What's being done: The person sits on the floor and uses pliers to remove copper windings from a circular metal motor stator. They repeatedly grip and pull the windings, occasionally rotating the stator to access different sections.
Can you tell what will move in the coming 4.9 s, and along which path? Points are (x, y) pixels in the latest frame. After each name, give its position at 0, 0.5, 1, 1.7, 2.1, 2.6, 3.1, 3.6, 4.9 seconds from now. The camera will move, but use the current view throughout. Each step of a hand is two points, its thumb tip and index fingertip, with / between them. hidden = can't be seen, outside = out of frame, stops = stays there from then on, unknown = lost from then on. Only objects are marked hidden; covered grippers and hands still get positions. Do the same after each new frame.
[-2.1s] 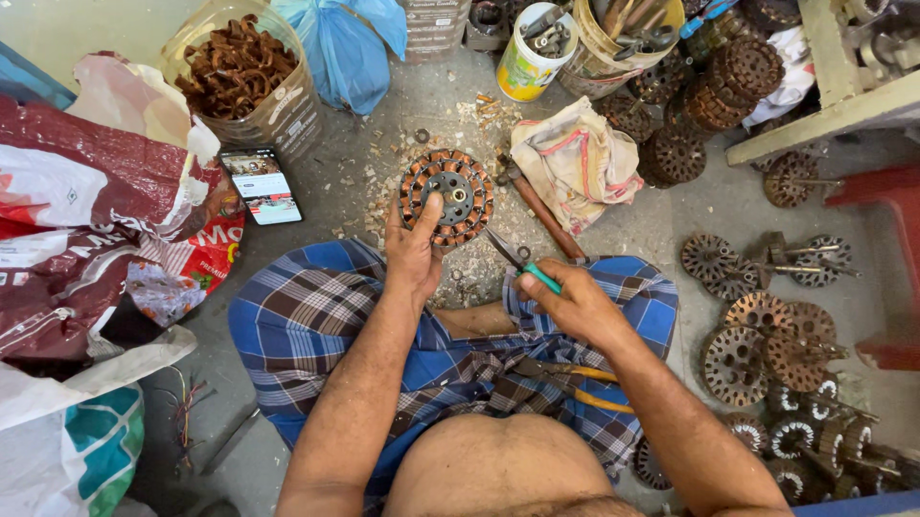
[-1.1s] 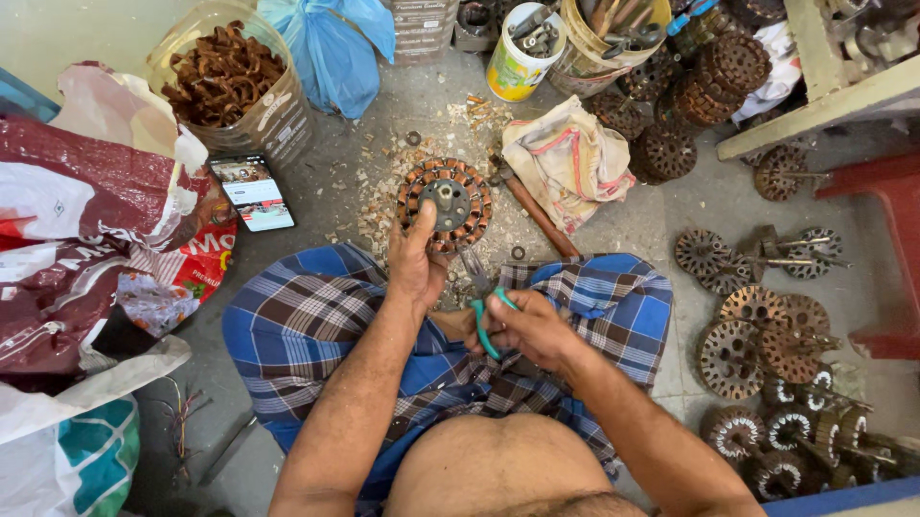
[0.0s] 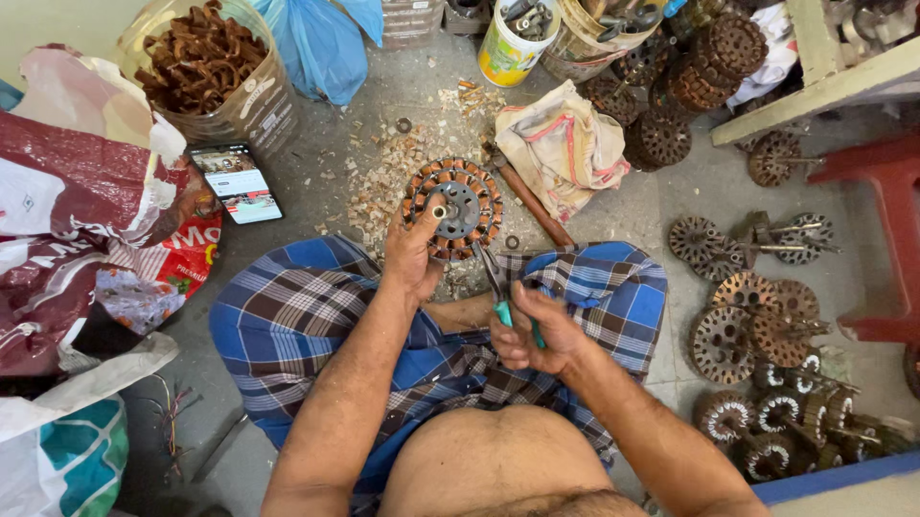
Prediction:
teal-handled long-nose pliers: (502, 297) (486, 296) (491, 294) (512, 284) (514, 276) (508, 313) (486, 301) (479, 297) (506, 307)
left hand: (436, 203)/(435, 188) (424, 200)/(428, 186) (431, 202)/(423, 182) (421, 199)/(407, 178) (438, 201)/(423, 182) stops
right hand: (520, 283)/(516, 324) (510, 304)/(478, 321) (489, 303)/(496, 328) (502, 301)/(503, 305) (507, 287)/(515, 300) (523, 319)/(494, 335) (505, 288)/(496, 325) (482, 310)/(468, 331) (532, 317)/(495, 337)

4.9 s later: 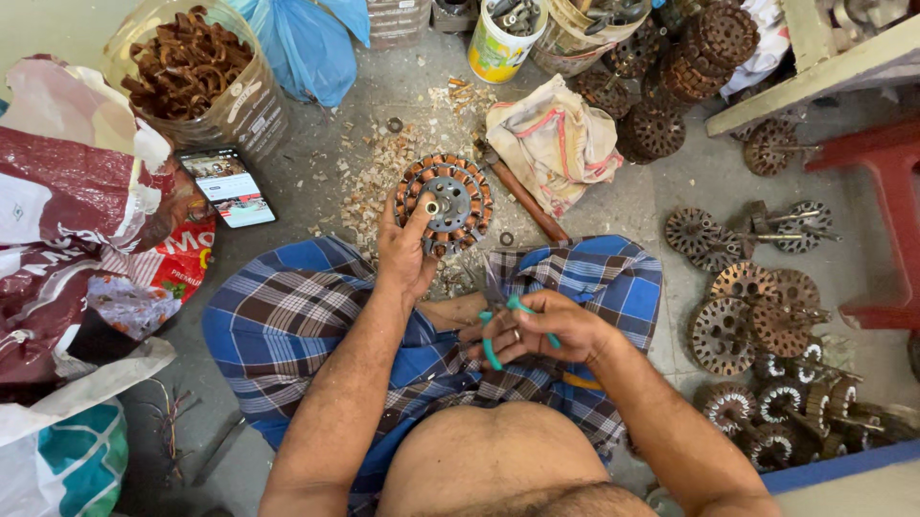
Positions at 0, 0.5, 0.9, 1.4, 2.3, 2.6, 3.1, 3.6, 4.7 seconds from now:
teal-handled long-nose pliers: (497, 303) (491, 290) (478, 288) (522, 277) (506, 312) (501, 296) (487, 287) (523, 281) (502, 298)
right hand: (523, 313)/(488, 334) (493, 295)/(493, 318) (477, 300)/(471, 322) (513, 294)/(515, 292) (528, 324)/(501, 345) (521, 288)/(501, 324) (487, 296)/(486, 321) (514, 299)/(522, 302) (521, 292)/(502, 326)

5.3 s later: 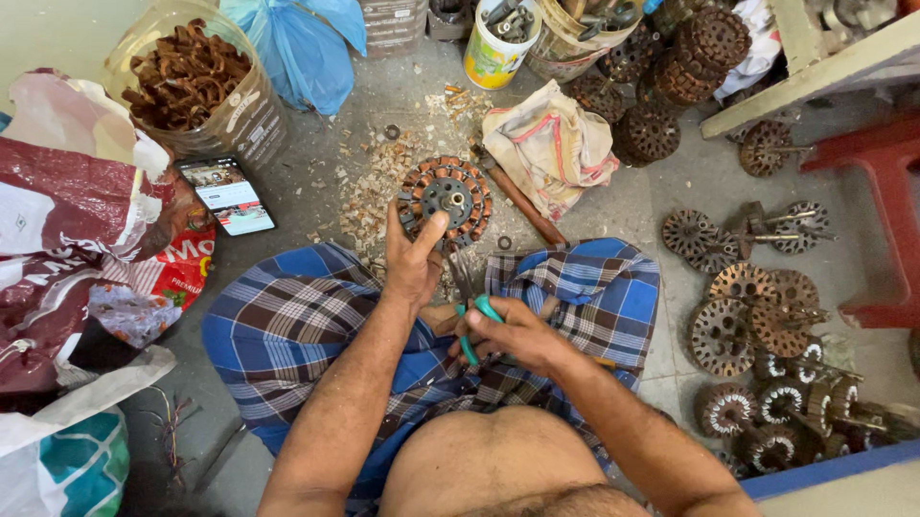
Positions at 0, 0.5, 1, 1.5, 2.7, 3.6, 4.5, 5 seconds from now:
round motor stator with copper windings: (446, 203) (440, 209) (456, 218) (452, 211) (448, 213) (445, 211) (442, 187) (426, 174)
teal-handled long-nose pliers: (470, 300) (520, 278) (505, 307) (495, 297) (518, 284) (500, 308) (498, 276) (483, 278)
left hand: (439, 220)/(409, 185) (425, 208)/(403, 187) (437, 213)/(429, 183) (435, 211)/(425, 184) (435, 208)/(418, 185) (428, 209)/(412, 183) (426, 186)/(408, 155) (410, 173)/(391, 147)
right hand: (473, 315)/(461, 330) (512, 293)/(526, 304) (523, 302)/(498, 334) (515, 296)/(498, 327) (508, 297)/(528, 307) (508, 319)/(491, 333) (514, 269)/(500, 302) (495, 292)/(470, 306)

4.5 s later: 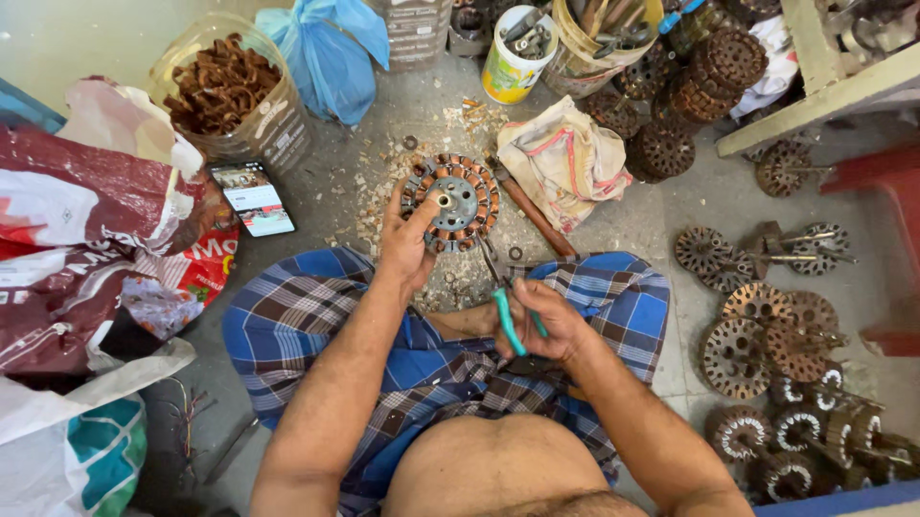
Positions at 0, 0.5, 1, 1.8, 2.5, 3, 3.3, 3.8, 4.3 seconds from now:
round motor stator with copper windings: (451, 203) (438, 191) (439, 189) (451, 198) (445, 212) (449, 221) (457, 219) (445, 210) (448, 209)
teal-handled long-nose pliers: (503, 287) (488, 288) (479, 282) (479, 288) (511, 287) (493, 307) (497, 297) (482, 305) (482, 300)
left hand: (436, 201)/(421, 173) (422, 189)/(406, 166) (421, 189)/(400, 163) (435, 206)/(419, 180) (431, 211)/(406, 195) (430, 216)/(412, 198) (438, 215)/(424, 195) (427, 209)/(423, 188) (431, 211)/(421, 191)
right hand: (519, 280)/(505, 312) (499, 302)/(476, 315) (500, 273)/(480, 303) (474, 289)/(479, 319) (500, 299)/(518, 313) (505, 290)/(489, 329) (511, 282)/(498, 319) (505, 309)/(477, 334) (498, 289)/(485, 318)

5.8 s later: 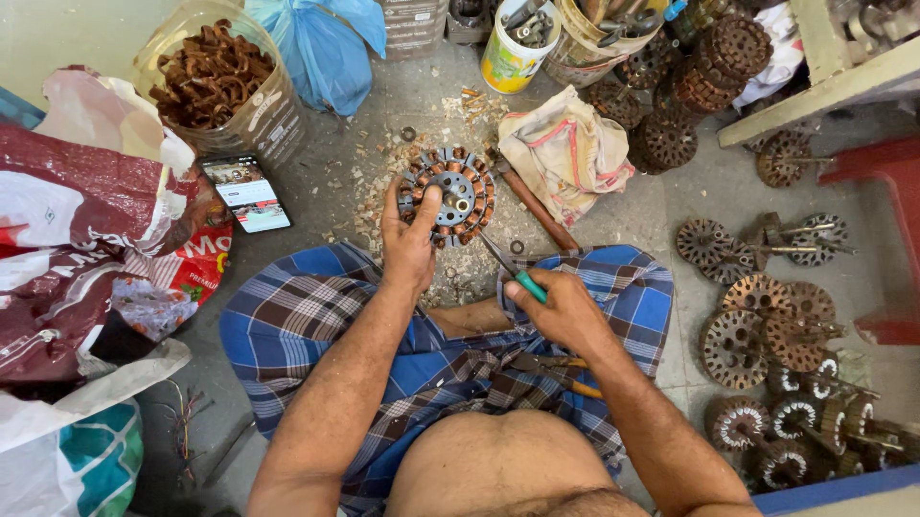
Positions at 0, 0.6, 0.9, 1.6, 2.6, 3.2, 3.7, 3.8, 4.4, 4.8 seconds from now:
round motor stator with copper windings: (447, 197) (458, 209) (459, 212) (460, 206) (450, 198) (444, 190) (453, 197) stops
teal-handled long-nose pliers: (517, 274) (499, 299) (501, 289) (506, 285) (484, 287) (505, 288) (521, 269) (518, 275) (494, 291) (498, 289)
left hand: (432, 193)/(417, 171) (443, 203)/(425, 175) (449, 205)/(434, 180) (448, 202)/(430, 174) (438, 197)/(418, 172) (430, 191)/(404, 173) (441, 197)/(411, 177) (446, 199)/(429, 176) stops
right hand: (509, 288)/(528, 298) (515, 281)/(522, 327) (500, 286)/(499, 320) (518, 276)/(513, 313) (485, 292)/(484, 317) (496, 308)/(494, 305) (510, 280)/(526, 295) (508, 285)/(512, 306) (512, 292)/(491, 316) (489, 298)/(498, 320)

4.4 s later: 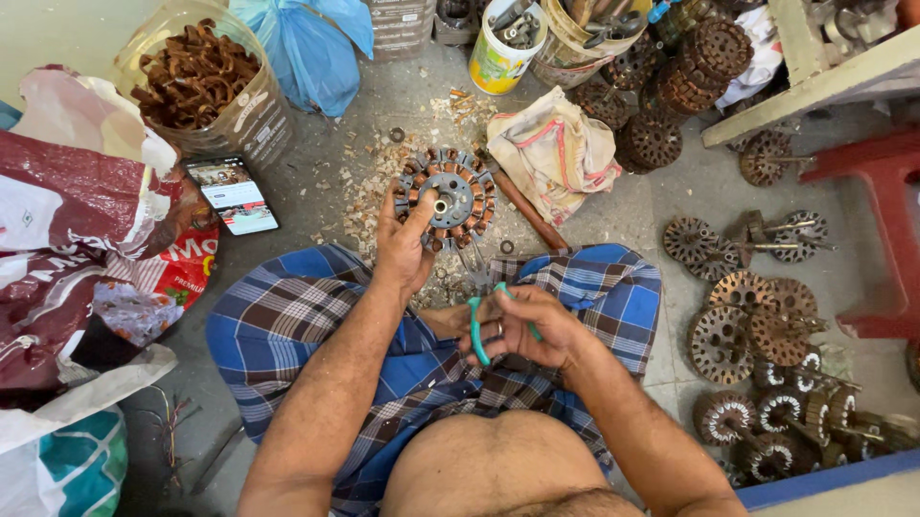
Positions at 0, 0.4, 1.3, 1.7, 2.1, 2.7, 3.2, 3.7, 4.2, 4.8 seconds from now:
teal-handled long-nose pliers: (484, 292) (489, 289) (478, 289) (468, 290) (507, 289) (488, 290) (489, 285) (472, 292) (475, 294) (467, 284)
right hand: (502, 292)/(482, 316) (480, 298)/(489, 320) (483, 292)/(485, 324) (469, 300)/(466, 323) (497, 308)/(497, 310) (495, 288)/(488, 327) (502, 292)/(483, 320) (487, 295)/(469, 319) (490, 300)/(477, 330) (466, 291)/(458, 317)

